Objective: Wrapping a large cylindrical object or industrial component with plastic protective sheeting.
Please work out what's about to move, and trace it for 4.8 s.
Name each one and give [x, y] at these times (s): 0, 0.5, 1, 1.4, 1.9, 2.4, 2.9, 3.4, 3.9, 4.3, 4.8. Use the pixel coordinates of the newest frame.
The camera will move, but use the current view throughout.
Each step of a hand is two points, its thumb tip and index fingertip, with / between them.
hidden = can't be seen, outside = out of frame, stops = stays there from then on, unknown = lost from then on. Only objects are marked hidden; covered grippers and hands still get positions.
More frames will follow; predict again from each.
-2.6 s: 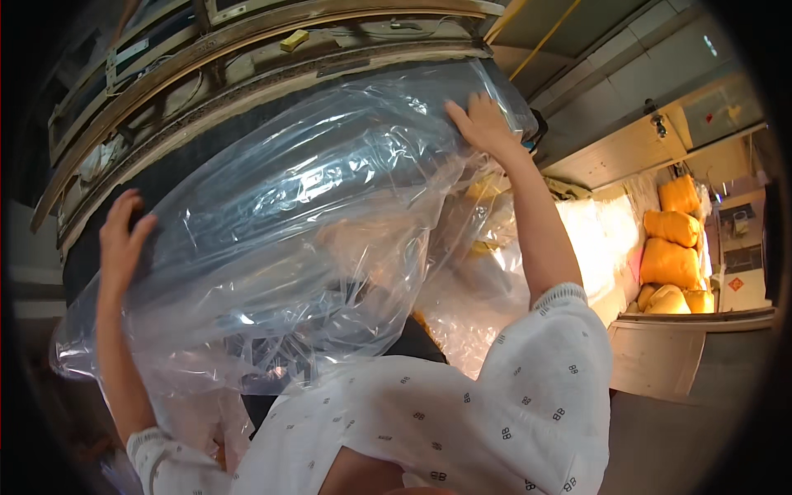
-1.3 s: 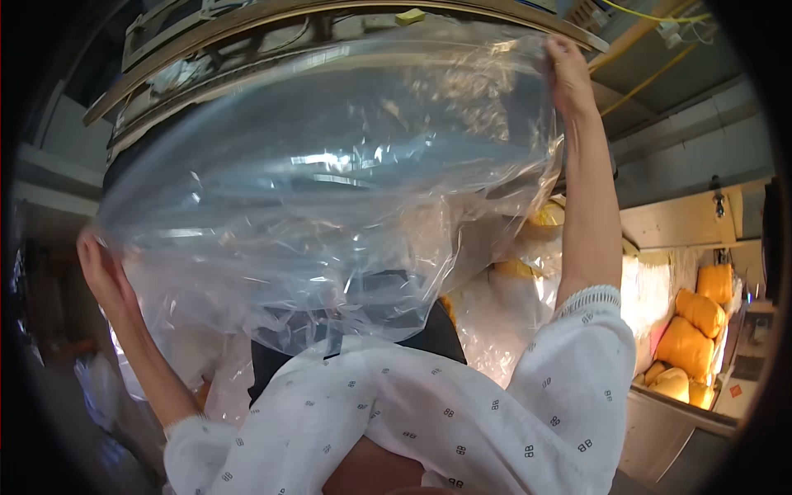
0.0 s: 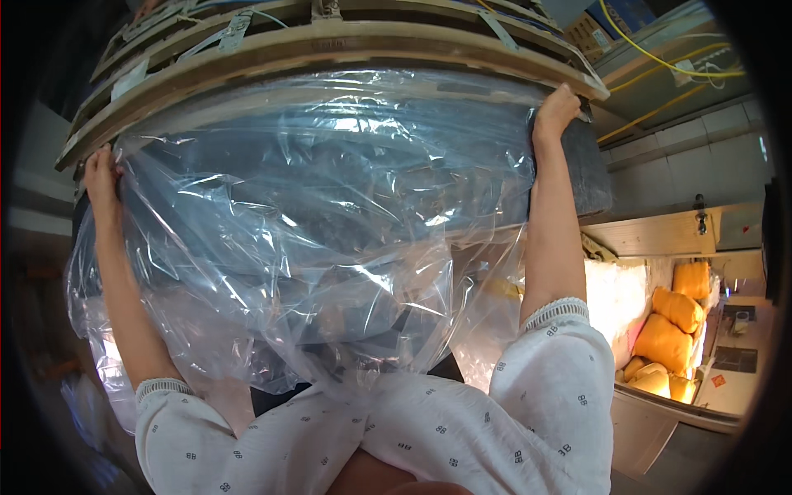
large clear plastic sheet: [328, 217] [328, 233] [311, 226] [230, 295] [287, 287] [291, 252] [421, 231] [374, 222] [400, 233] [425, 224] [431, 216]
large clear plastic sheet: hidden hidden hidden hidden hidden hidden hidden hidden [571, 310] [564, 326] [557, 323]
left hand: [107, 145]/[109, 146] [83, 221]/[66, 211] [385, 359]/[392, 344] [63, 402]/[55, 392] [380, 413]/[401, 394] unknown
right hand: [562, 85]/[562, 93] [528, 104]/[525, 107] [558, 94]/[559, 96] [419, 325]/[406, 308] [467, 377]/[475, 363] [493, 305]/[498, 301] [684, 162]/[694, 170] [572, 164]/[591, 147] [592, 250]/[591, 248] [527, 305]/[528, 319] [536, 332]/[534, 339]

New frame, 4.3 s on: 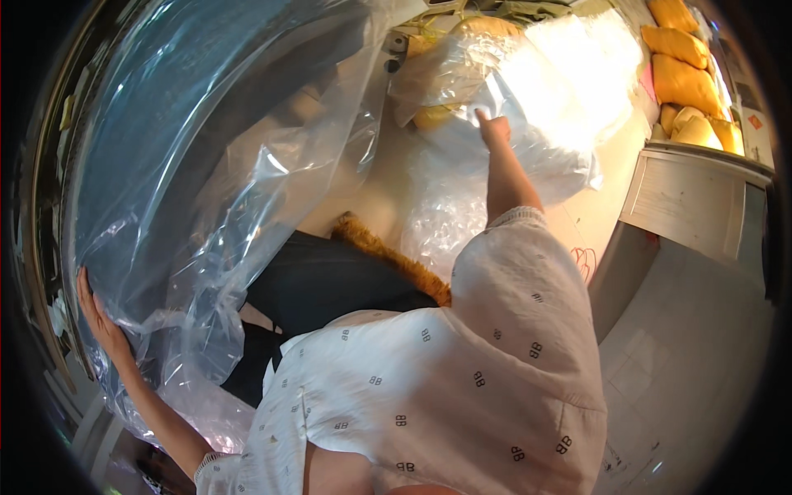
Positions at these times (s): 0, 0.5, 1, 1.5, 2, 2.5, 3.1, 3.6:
large clear plastic sheet: [538, 111] [531, 111] [545, 107] [519, 169] [523, 161] [488, 180] [488, 197] [491, 160]
left hand: [93, 298]/[83, 271] [93, 302]/[78, 276] [90, 257]/[75, 230] [428, 147]/[421, 141] [430, 183]/[433, 187] [447, 175]/[448, 171] [466, 195]/[468, 198] [325, 112]/[322, 115]
right hand: [479, 112]/[494, 126] [516, 134]/[520, 142] [523, 110]/[516, 108] [565, 250]/[564, 260] [441, 183]/[433, 190] [528, 217]/[518, 219] [517, 200]/[504, 196] [659, 288]/[659, 283]

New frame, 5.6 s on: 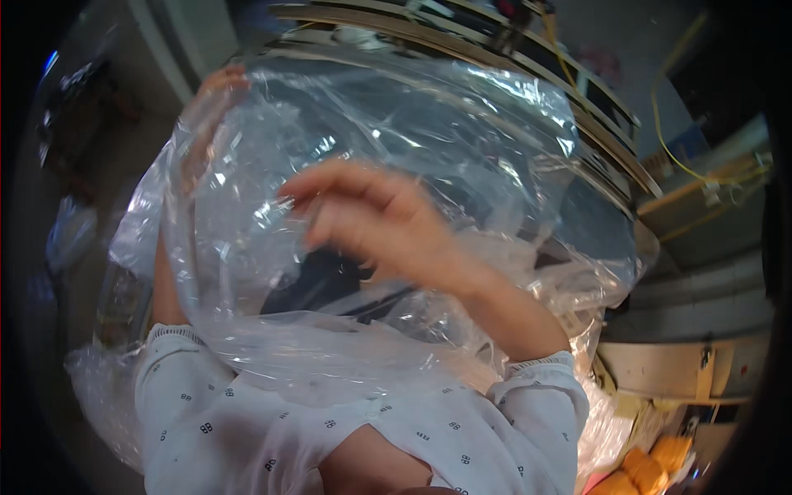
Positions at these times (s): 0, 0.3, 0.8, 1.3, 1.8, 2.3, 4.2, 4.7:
large clear plastic sheet: [322, 223] [259, 282] [283, 270] [274, 237] [252, 230] [244, 233] [397, 241] [393, 236]
left hand: [306, 62]/[316, 55] [185, 340]/[187, 333] [296, 169]/[290, 139] [226, 99]/[227, 98] [162, 130]/[159, 131] [134, 149]/[132, 151] [104, 158]/[107, 162] [64, 207]/[66, 200]
right hand: [324, 225]/[307, 177] [321, 187]/[304, 148] [337, 194]/[335, 141] [340, 183]/[345, 120] [445, 173]/[445, 181] [439, 165]/[446, 166] [544, 191]/[547, 174] [552, 154]/[552, 150]

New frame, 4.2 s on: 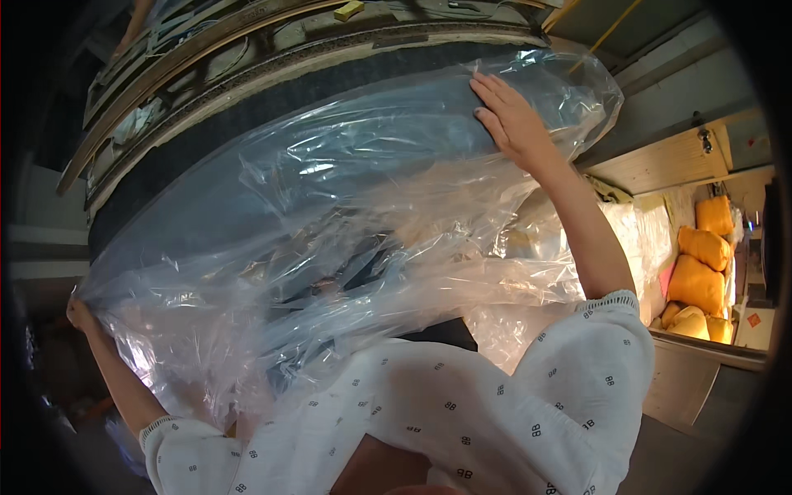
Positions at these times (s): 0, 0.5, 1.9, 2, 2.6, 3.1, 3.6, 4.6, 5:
large clear plastic sheet: [346, 235] [336, 237] [326, 184] [325, 180] [349, 191] [393, 190] [420, 182] [415, 193] [400, 204]
left hand: [72, 291]/[76, 291] [66, 356]/[64, 348] [85, 204]/[91, 200] [80, 212]/[85, 208] [48, 283]/[46, 288] [227, 131]/[214, 134] [251, 148]/[235, 146] [245, 143]/[236, 140] [214, 199]/[208, 208]
right hand: [490, 115]/[486, 92] [486, 63]/[485, 58] [547, 30]/[552, 36] [551, 28]/[552, 34] [509, 95]/[512, 71] [539, 74]/[555, 82] [581, 34]/[563, 59] [546, 58]/[543, 51] [539, 56]/[542, 49]

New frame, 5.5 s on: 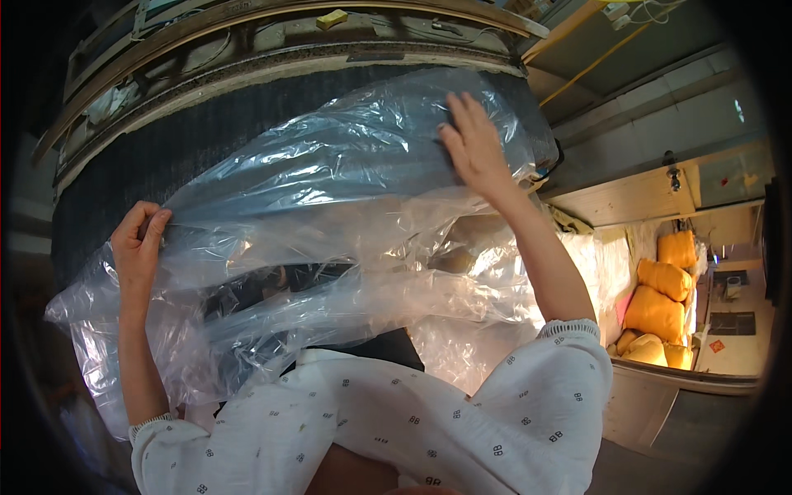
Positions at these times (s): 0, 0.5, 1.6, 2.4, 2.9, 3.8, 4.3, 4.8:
large clear plastic sheet: [334, 229] [319, 235] [261, 209] [255, 202] [247, 223] [173, 254] [185, 234] [227, 226]
left hand: [165, 213]/[161, 222] [103, 264]/[98, 262] [112, 123]/[111, 126] [116, 131]/[111, 129] [257, 83]/[250, 80] [62, 304]/[65, 300] [57, 221]/[60, 221] [86, 155]/[88, 155]
right hand: [441, 138]/[452, 105] [444, 100]/[446, 90] [445, 47]/[452, 51] [463, 43]/[469, 60] [505, 71]/[513, 51] [457, 76]/[454, 54] [398, 65]/[408, 48] [489, 69]/[493, 72]

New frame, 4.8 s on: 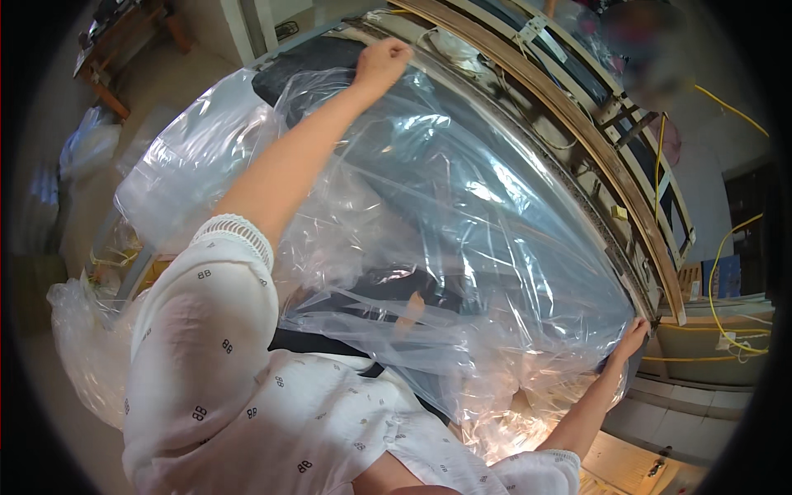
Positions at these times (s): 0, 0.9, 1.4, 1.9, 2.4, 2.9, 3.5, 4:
large clear plastic sheet: [439, 241] [445, 222] [443, 227] [415, 225] [530, 304] [572, 372] [541, 410] [432, 286]
left hand: [409, 50]/[405, 50] [384, 26]/[383, 31] [364, 61]/[351, 52] [266, 165]/[272, 138] [432, 411]/[474, 414] [607, 314]/[624, 288] [592, 341]/[613, 349] outside
right hand: [642, 317]/[641, 319] [646, 315]/[645, 318] [555, 331]/[540, 318] [435, 324]/[436, 304] [649, 340]/[645, 296] [561, 369]/[585, 338] [646, 394]/[687, 370] [564, 373]/[567, 363]

